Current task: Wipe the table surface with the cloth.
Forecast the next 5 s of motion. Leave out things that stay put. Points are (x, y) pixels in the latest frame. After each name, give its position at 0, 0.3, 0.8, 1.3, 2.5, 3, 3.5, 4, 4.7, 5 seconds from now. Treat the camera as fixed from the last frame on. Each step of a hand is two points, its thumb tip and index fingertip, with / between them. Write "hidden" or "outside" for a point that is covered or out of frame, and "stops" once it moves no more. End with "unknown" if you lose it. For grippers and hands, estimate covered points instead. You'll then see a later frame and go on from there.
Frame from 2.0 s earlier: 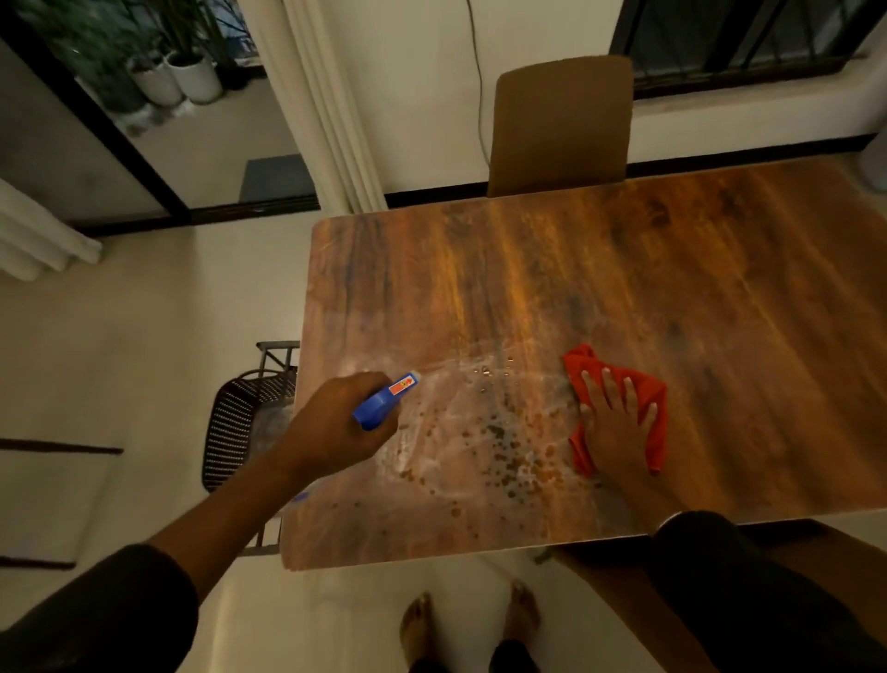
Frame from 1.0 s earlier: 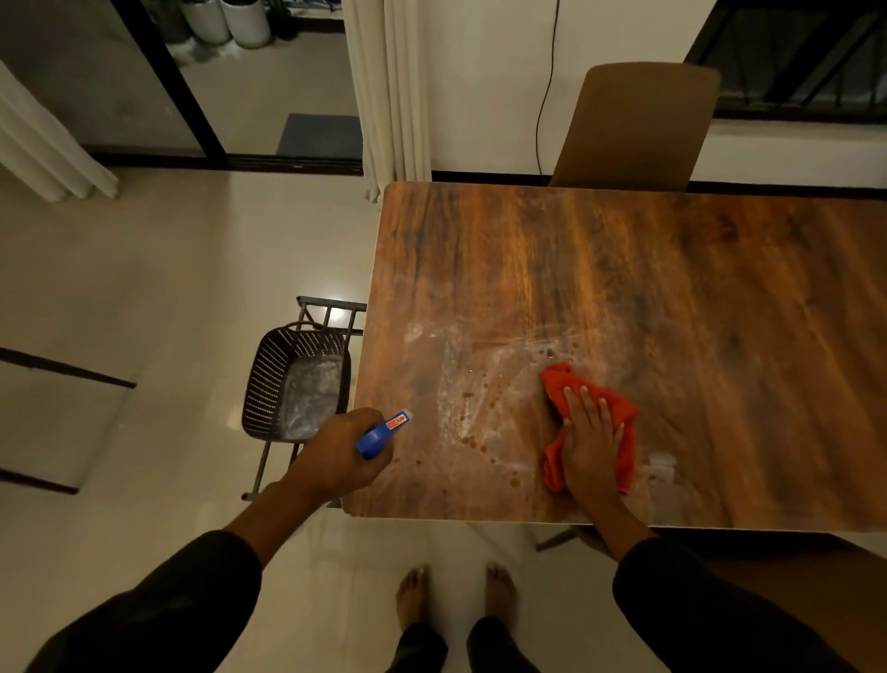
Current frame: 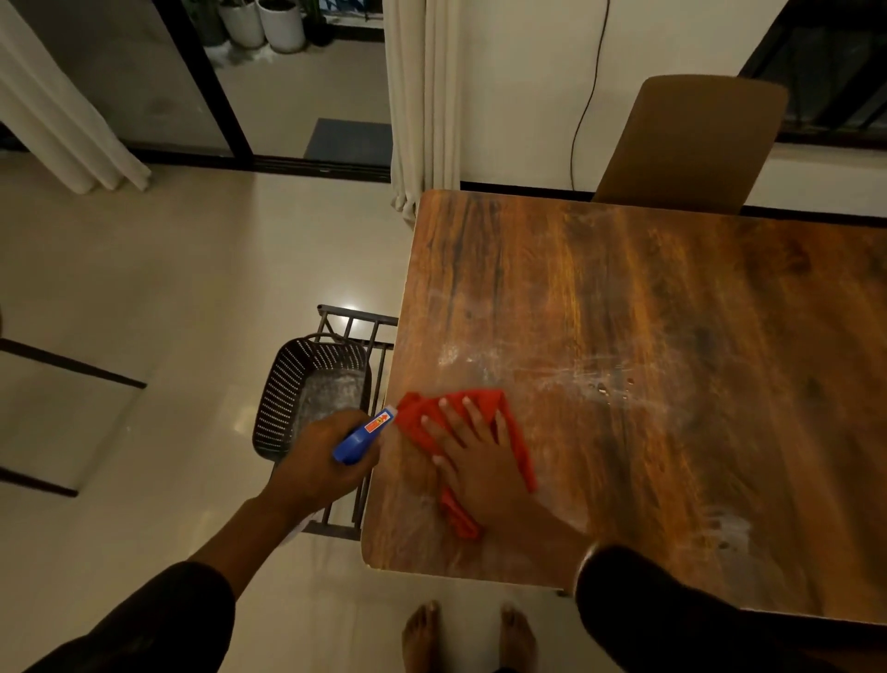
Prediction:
clear spray bottle with blue nozzle: (356, 443) (344, 431) (333, 407) (331, 388) (407, 392) (535, 363) (654, 348) (616, 315) (562, 277) (566, 264)
red cloth: (468, 447) (469, 387) (441, 351) (418, 487) (533, 503) (730, 521) (681, 557) (614, 506) (617, 391) (551, 371)
left hand: (390, 450)/(381, 430) (371, 434)/(366, 423) (359, 405)/(354, 390) (354, 384)/(354, 370) (433, 402)/(432, 380) (567, 383)/(562, 364) (679, 365)/(690, 364) (637, 330)/(647, 335) (591, 282)/(583, 279) (595, 272)/(584, 263)
right hand: (437, 454)/(429, 415) (438, 389)/(436, 355) (414, 357)/(406, 324) (382, 520)/(363, 483) (490, 495)/(509, 454) (705, 504)/(720, 473) (653, 550)/(660, 506) (563, 495)/(585, 453) (579, 380)/(593, 350) (519, 381)/(521, 340)

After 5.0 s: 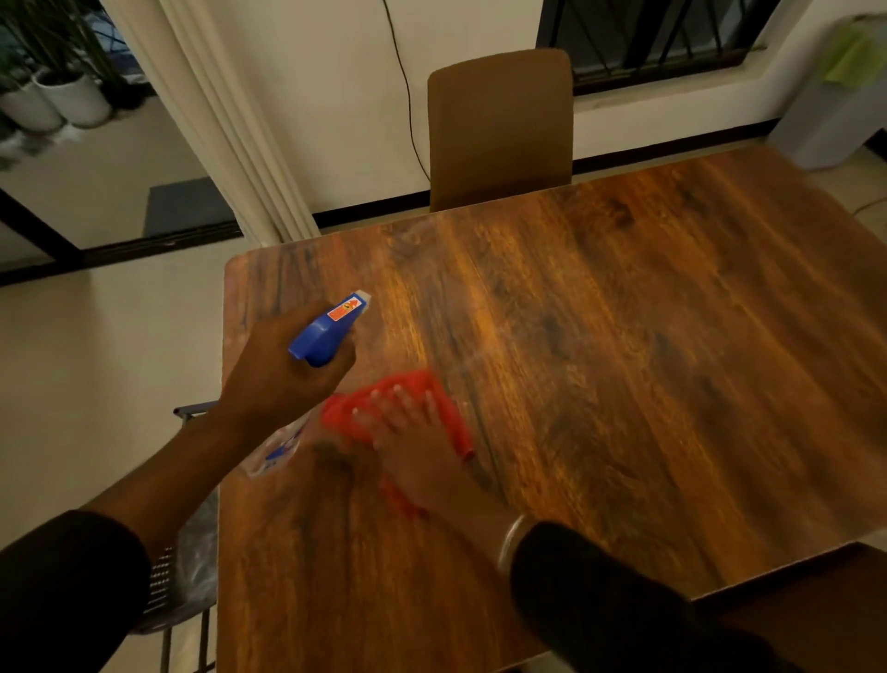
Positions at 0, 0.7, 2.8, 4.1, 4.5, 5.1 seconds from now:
clear spray bottle with blue nozzle: (320, 340) (324, 296) (394, 248) hidden hidden outside
red cloth: (399, 427) (389, 425) hidden outside outside outside
left hand: (356, 338)/(346, 328) (355, 300)/(352, 297) (441, 248)/(424, 221) unknown

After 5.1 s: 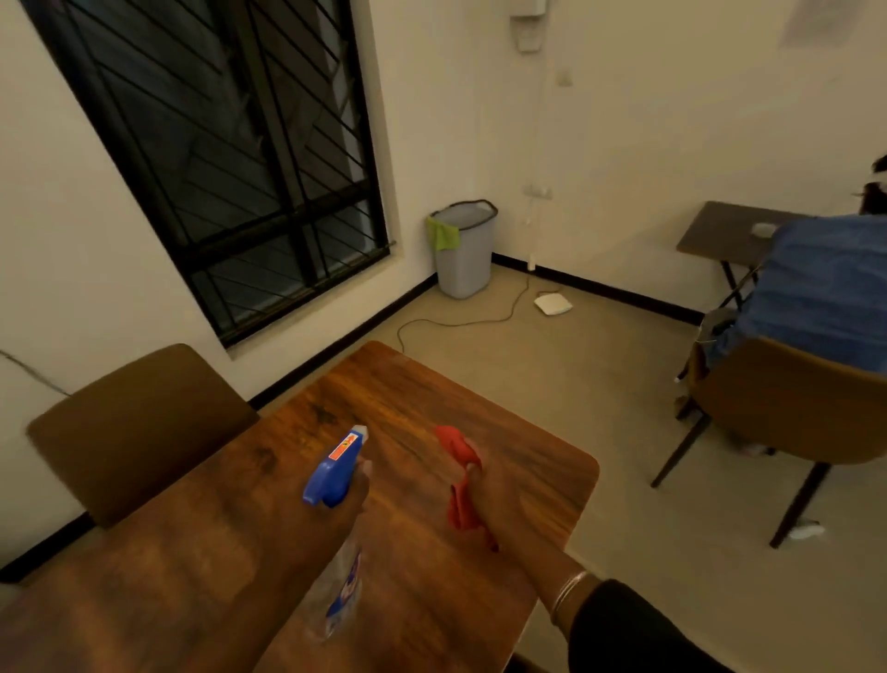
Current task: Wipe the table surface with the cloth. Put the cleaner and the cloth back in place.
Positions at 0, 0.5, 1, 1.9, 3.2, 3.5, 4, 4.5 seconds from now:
clear spray bottle with blue nozzle: (331, 484) outside hidden hidden outside outside stops
red cloth: (462, 479) (194, 299) outside hidden outside outside outside outside
left hand: (370, 463)/(354, 452) outside unknown
right hand: (473, 460)/(471, 446) (202, 274)/(186, 233) unknown

